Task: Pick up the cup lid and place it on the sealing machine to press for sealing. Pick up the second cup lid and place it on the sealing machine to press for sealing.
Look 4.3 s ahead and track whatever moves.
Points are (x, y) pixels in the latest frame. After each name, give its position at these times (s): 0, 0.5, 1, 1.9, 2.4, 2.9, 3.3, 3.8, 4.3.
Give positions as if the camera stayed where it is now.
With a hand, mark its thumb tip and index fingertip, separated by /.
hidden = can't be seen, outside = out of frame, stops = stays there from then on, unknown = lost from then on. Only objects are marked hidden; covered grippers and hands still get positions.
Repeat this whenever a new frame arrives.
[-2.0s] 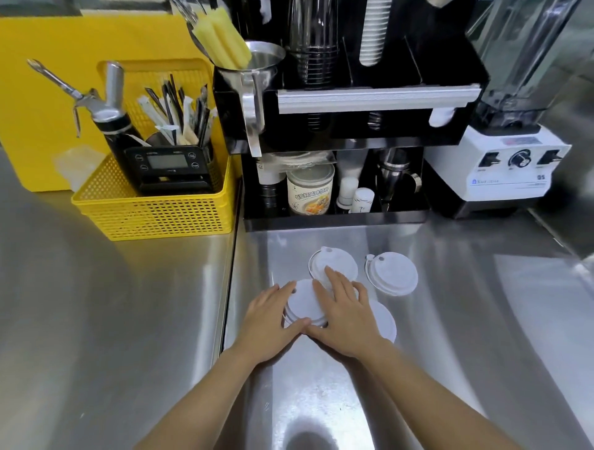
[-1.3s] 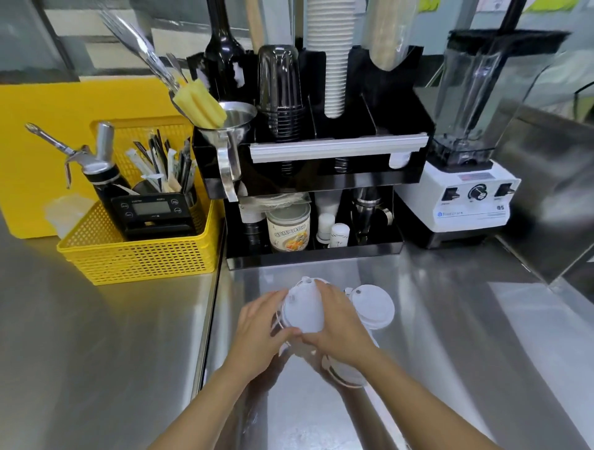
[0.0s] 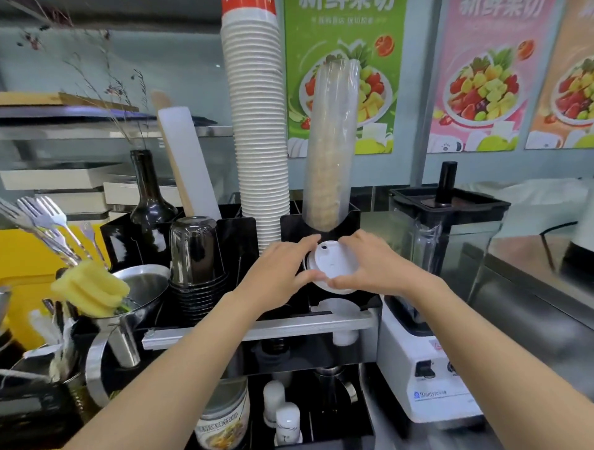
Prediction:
white plastic cup lid: (333, 265) (332, 297) (335, 305) (337, 305) (337, 312) (337, 312) (337, 312) (337, 312) hidden
white plastic cup lid: outside outside outside outside outside outside outside outside (347, 293)
left hand: (328, 271)/(318, 232) (327, 288)/(330, 284) (318, 294)/(318, 302) (322, 297)/(328, 299) (288, 376)/(289, 335) outside outside outside (328, 293)/(334, 264)
right hand: (324, 281)/(337, 253) (328, 306)/(333, 285) (340, 302)/(325, 292) (326, 307)/(320, 283) (321, 383)/(329, 330) outside outside outside (322, 303)/(356, 264)

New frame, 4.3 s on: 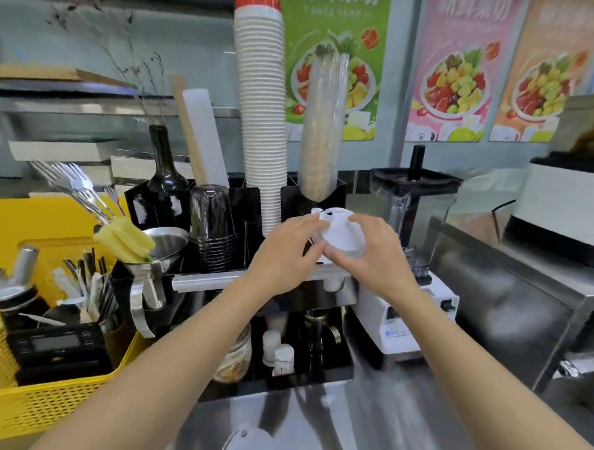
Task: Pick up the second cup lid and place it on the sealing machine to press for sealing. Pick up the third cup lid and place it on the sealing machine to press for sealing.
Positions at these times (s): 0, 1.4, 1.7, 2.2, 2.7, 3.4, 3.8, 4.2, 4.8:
white plastic cup lid: (340, 232) (324, 254) (323, 254) (323, 256) (320, 284) (320, 284) (320, 284) (320, 284) hidden
white plastic cup lid: outside outside outside outside outside outside outside (315, 356) (333, 262)
left hand: (324, 238)/(328, 219) (311, 252)/(312, 258) (314, 252)/(318, 260) (321, 245)/(322, 234) (270, 358)/(265, 324) outside outside (309, 387)/(304, 334) (317, 274)/(324, 231)
right hand: (320, 245)/(345, 221) (336, 256)/(330, 255) (335, 258)/(340, 256) (317, 249)/(319, 233) (291, 381)/(299, 326) outside outside/(278, 438) (294, 392)/(305, 329) (327, 281)/(328, 241)

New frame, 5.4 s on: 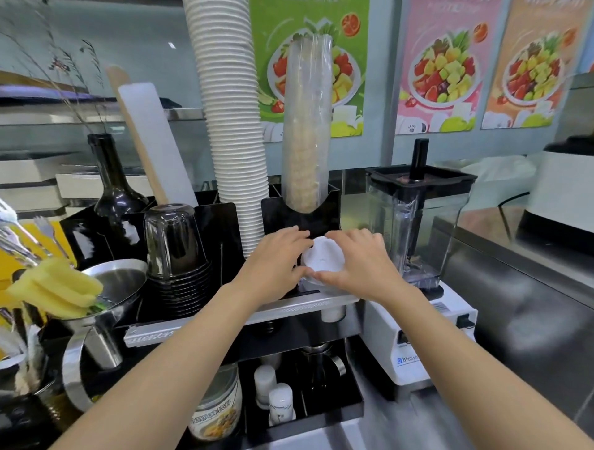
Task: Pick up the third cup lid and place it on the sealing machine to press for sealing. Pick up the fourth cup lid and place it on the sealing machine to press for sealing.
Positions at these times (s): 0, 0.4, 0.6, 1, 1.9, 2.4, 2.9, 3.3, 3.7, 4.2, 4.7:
white plastic cup lid: (324, 261) (314, 268) (318, 276) (318, 279) (324, 285) (324, 285) (324, 285) (324, 285) hidden hidden hidden
white plastic cup lid: outside outside outside outside outside outside outside (257, 449) (318, 305) (330, 254) (326, 265)
left hand: (313, 265)/(315, 235) (303, 257)/(305, 257) (306, 268)/(313, 274) (306, 271)/(306, 279) (274, 327)/(275, 285) outside outside outside/(235, 423) (310, 334)/(304, 286) (327, 265)/(318, 244) (325, 274)/(313, 257)
right hand: (307, 267)/(323, 232) (300, 273)/(322, 252) (307, 277)/(330, 277) (312, 277)/(328, 278) (300, 298)/(309, 263) outside/(255, 446) outside outside/(257, 422) (316, 342)/(317, 286) (330, 271)/(322, 232) (328, 279)/(313, 252)

